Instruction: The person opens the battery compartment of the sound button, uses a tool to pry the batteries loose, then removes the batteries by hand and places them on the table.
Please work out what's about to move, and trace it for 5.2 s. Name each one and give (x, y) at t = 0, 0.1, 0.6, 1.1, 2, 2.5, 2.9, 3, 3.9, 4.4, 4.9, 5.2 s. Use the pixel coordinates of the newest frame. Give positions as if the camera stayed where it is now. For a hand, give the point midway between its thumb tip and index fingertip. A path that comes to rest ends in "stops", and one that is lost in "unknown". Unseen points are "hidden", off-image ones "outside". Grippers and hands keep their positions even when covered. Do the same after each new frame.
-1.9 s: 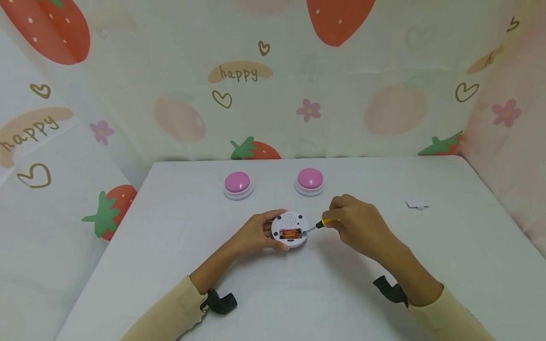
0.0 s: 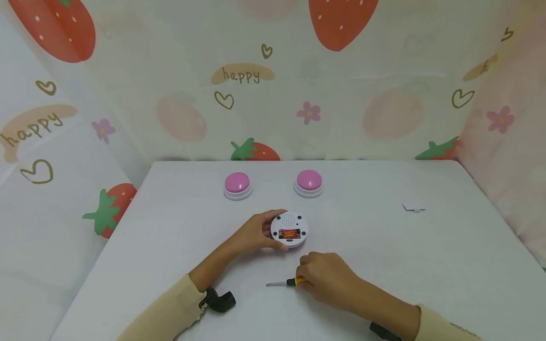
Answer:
red battery: (289, 231) (289, 231) (289, 231) (289, 231) (291, 233) (290, 233) (290, 233) (290, 233) (335, 219) (362, 214) (374, 214) (376, 217)
right hand: (295, 277) (295, 278) (295, 281) (299, 232) (295, 229) (296, 229) (296, 229) (296, 229) (336, 218) (360, 213) (371, 213) (373, 216)

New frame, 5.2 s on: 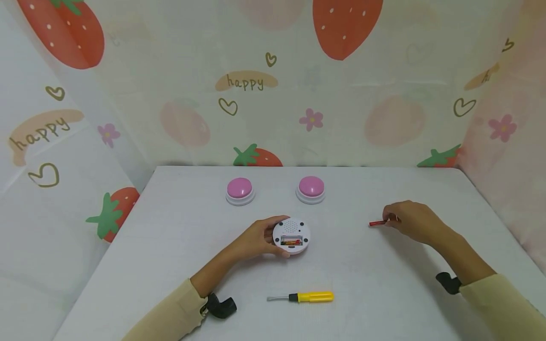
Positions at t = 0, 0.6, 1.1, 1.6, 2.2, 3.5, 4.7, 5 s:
right hand: (375, 222) (377, 223) (377, 226) (372, 222) (336, 222) (297, 241) stops

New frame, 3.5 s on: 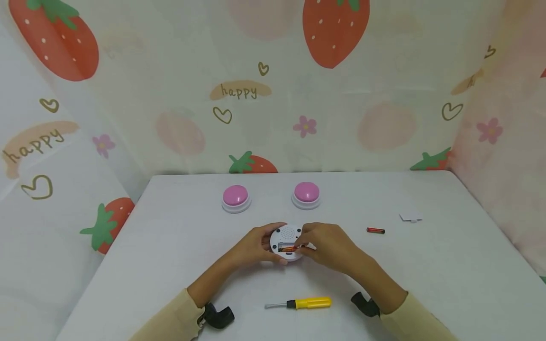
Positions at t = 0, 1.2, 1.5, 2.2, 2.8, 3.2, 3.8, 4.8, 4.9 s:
red battery: (288, 249) (288, 250) (288, 249) (296, 240) (346, 234) (366, 236) (375, 239) stops
right hand: (293, 247) (291, 245) (292, 244) (300, 238) (346, 235) (365, 237) (374, 236) stops

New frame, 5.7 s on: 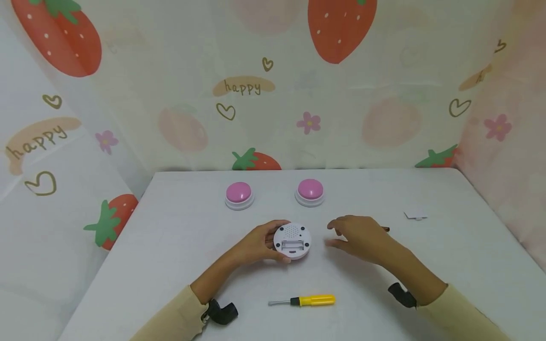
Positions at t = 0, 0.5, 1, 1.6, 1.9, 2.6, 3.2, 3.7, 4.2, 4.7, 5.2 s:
pink and white sound button: (292, 242) (292, 241) (292, 241) (293, 238) (308, 221) (353, 194) (363, 194) stops
left hand: (286, 236) (286, 236) (286, 236) (285, 231) (298, 216) (340, 192) (347, 191) (350, 194) (352, 194) (341, 182) (306, 179)
right hand: (322, 235) (300, 238) (298, 239) (298, 236) (310, 222) (351, 197) (360, 194) (363, 196) (364, 197) (353, 193) (321, 191)

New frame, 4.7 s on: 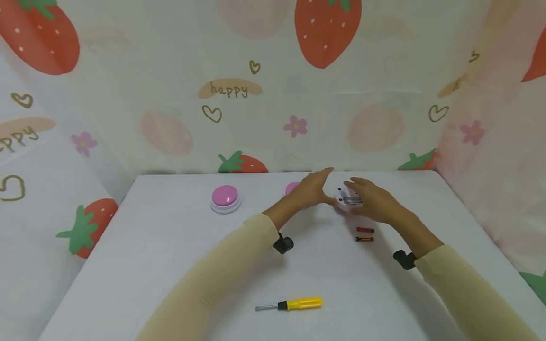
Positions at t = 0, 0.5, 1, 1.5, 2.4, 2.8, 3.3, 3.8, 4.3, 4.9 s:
pink and white sound button: (293, 189) (293, 189) (296, 194) (295, 196) (298, 212) (297, 221) (295, 223) (297, 226) (298, 241) (296, 242)
white battery cover: hidden hidden hidden hidden hidden hidden (291, 230) (293, 232) (294, 248) (293, 250)
left hand: (327, 184) (293, 181) (288, 190) (290, 192) (291, 208) (289, 222) (286, 223) (288, 231) (283, 230) (286, 237)
right hand: (339, 196) (308, 193) (294, 197) (292, 198) (300, 212) (296, 216) (296, 212) (295, 212) (295, 225) (295, 226)

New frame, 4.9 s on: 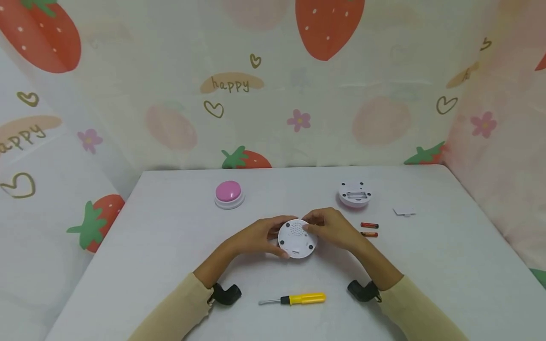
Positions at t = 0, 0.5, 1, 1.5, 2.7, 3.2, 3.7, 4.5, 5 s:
white battery cover: (296, 245) (297, 243) (297, 243) (293, 242) (291, 242) (289, 241) (289, 241) (289, 241) (317, 234)
right hand: (298, 221) (293, 230) (291, 236) (292, 243) (291, 245) (290, 238) (294, 236) (298, 239) (316, 236)

